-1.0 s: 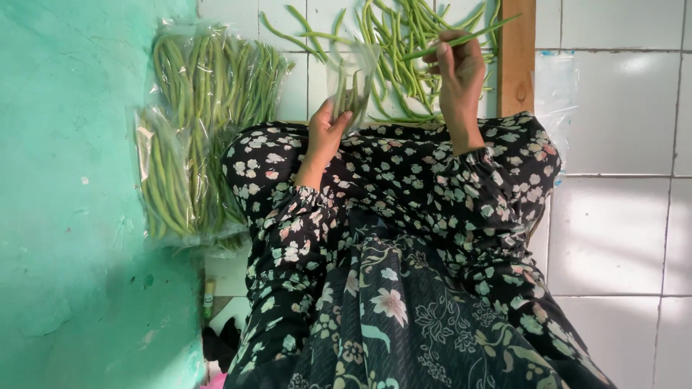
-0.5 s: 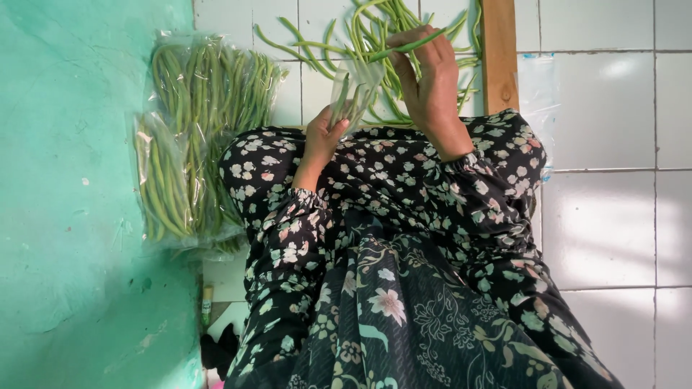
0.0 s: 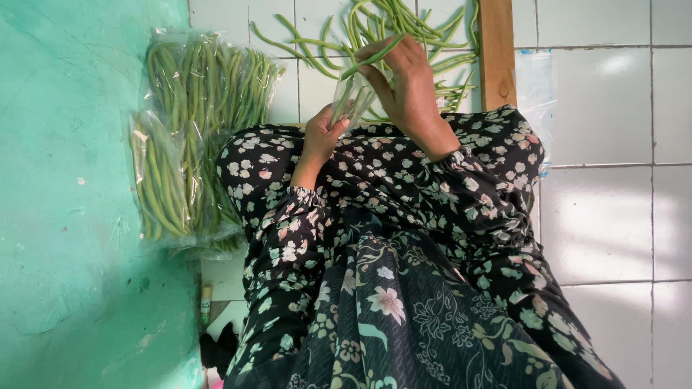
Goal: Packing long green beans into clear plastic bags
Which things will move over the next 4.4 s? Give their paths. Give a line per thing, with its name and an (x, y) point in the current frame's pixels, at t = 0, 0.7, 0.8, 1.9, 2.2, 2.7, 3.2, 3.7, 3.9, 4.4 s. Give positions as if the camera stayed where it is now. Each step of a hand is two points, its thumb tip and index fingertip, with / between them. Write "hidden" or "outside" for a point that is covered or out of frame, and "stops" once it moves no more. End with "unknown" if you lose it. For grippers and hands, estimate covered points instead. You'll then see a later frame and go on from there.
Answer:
clear plastic bag of green beans: (350, 100) (354, 101) (352, 104) (389, 84) (392, 89) (388, 91) (384, 96) (388, 109) (374, 134) (384, 128)
left hand: (348, 122)/(350, 104) (349, 121)/(350, 106) (350, 122)/(350, 106) (376, 114)/(383, 108) (388, 116)/(387, 102) (396, 134)/(389, 119) (396, 133)/(389, 124) (403, 135)/(390, 115) (398, 136)/(388, 121) (407, 126)/(400, 119)
right hand: (362, 64)/(363, 58) (350, 83)/(360, 65) (350, 87)/(359, 78) (427, 120)/(412, 130) (430, 124)/(413, 133) (406, 132)/(405, 143) (412, 131)/(401, 155) (373, 180)/(381, 165) (364, 200)/(370, 188) (357, 200)/(358, 188)

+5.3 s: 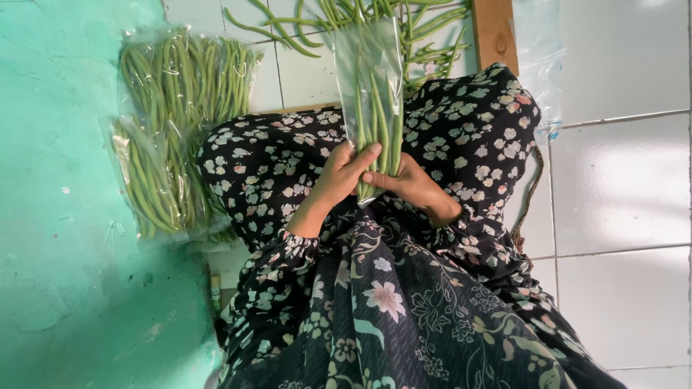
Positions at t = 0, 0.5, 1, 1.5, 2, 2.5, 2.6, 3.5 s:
clear plastic bag of green beans: (372, 109) (360, 101) (414, 148) (430, 152) (402, 159) (333, 148) (314, 147) (174, 80)
left hand: (380, 143)/(385, 155) (351, 123)/(369, 140) (395, 164)/(414, 170) (416, 206)/(419, 175) (393, 203)/(396, 182) (315, 203)/(314, 170) (300, 203)/(299, 170) (186, 181)/(160, 165)
right hand: (359, 175)/(358, 170) (365, 168)/(365, 184) (411, 123)/(401, 99) (430, 109)/(435, 100) (427, 97)/(418, 112) (353, 88)/(352, 100) (333, 85)/(332, 100) (174, 26)/(182, 39)

